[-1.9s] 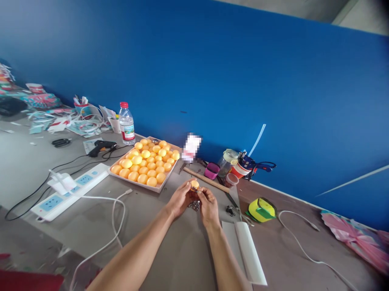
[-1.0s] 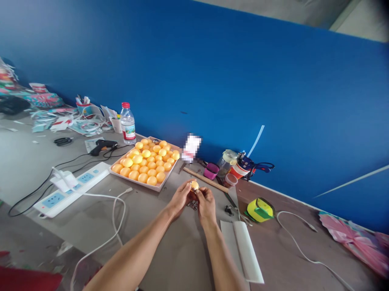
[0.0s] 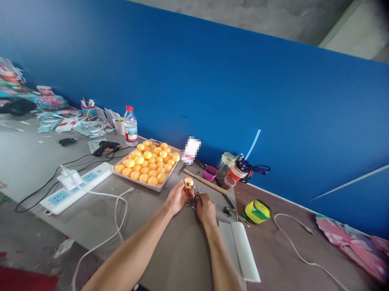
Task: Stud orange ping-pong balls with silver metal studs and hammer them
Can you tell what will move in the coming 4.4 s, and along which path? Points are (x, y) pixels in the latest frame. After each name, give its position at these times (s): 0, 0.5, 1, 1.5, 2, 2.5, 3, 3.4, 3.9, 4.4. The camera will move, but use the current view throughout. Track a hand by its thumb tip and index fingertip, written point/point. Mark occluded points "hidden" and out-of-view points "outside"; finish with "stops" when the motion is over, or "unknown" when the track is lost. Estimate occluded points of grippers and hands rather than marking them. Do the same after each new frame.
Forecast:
left hand: (185, 180)/(191, 181) (185, 180)/(190, 182) (186, 181)/(190, 181) (185, 180)/(191, 181) (185, 180)/(190, 182) (187, 181)/(191, 177) (191, 185)/(193, 178) stops
right hand: (199, 197)/(194, 198) (198, 197)/(194, 198) (204, 193)/(201, 194) (195, 200)/(191, 200) (192, 204)/(191, 199) (197, 200)/(192, 198) (202, 199)/(200, 198) (205, 197)/(203, 196) (204, 193)/(205, 191) (205, 194)/(205, 191)

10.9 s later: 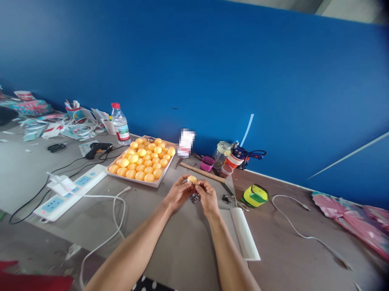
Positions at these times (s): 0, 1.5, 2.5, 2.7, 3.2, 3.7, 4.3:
right hand: (196, 186)/(196, 184) (202, 183)/(201, 181) (206, 184)/(202, 181) (204, 183)/(201, 183) (201, 185)/(203, 184) (199, 185)/(201, 183) (197, 185)/(198, 185)

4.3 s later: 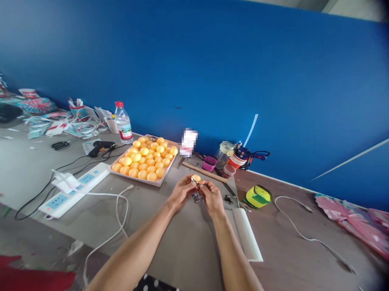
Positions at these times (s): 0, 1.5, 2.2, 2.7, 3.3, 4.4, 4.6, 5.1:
orange ping-pong ball with silver studs: (196, 179) (197, 179) (188, 174) (188, 174) (192, 176) (196, 179) stops
left hand: (197, 184)/(196, 177) (196, 183)/(196, 175) (188, 174)/(188, 167) (188, 174)/(189, 167) (192, 178)/(191, 170) (195, 182)/(196, 172) stops
right hand: (200, 185)/(200, 184) (209, 181)/(208, 178) (204, 188)/(200, 183) (203, 187)/(199, 184) (210, 181)/(210, 181) (201, 183)/(200, 184) (201, 183)/(202, 184) (201, 183)/(204, 185)

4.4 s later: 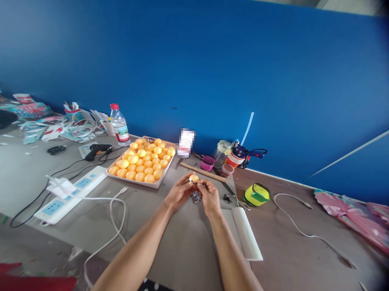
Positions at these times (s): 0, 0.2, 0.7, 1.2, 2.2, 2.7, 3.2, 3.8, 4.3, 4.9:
right hand: (198, 184)/(198, 184) (199, 184)/(200, 184) (199, 184)/(202, 185) (207, 181)/(206, 181) (201, 190)/(198, 190) (207, 181)/(208, 182) (200, 185)/(200, 184) (199, 186)/(198, 185) (199, 186)/(199, 186) (201, 183)/(201, 184)

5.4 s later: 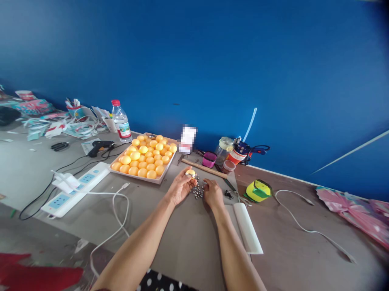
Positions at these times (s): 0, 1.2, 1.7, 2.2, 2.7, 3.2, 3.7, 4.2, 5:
left hand: (192, 177)/(192, 166) (193, 177)/(194, 167) (193, 177)/(194, 169) (194, 178)/(196, 172) (196, 179)/(198, 173) (196, 180)/(198, 174) (193, 176)/(193, 170) stops
right hand: (206, 186)/(202, 181) (209, 177)/(207, 177) (203, 180)/(204, 179) (200, 181)/(200, 180) (200, 181)/(202, 182) (199, 181)/(202, 183) (210, 182)/(208, 179) (201, 184)/(199, 175) (208, 179)/(206, 179)

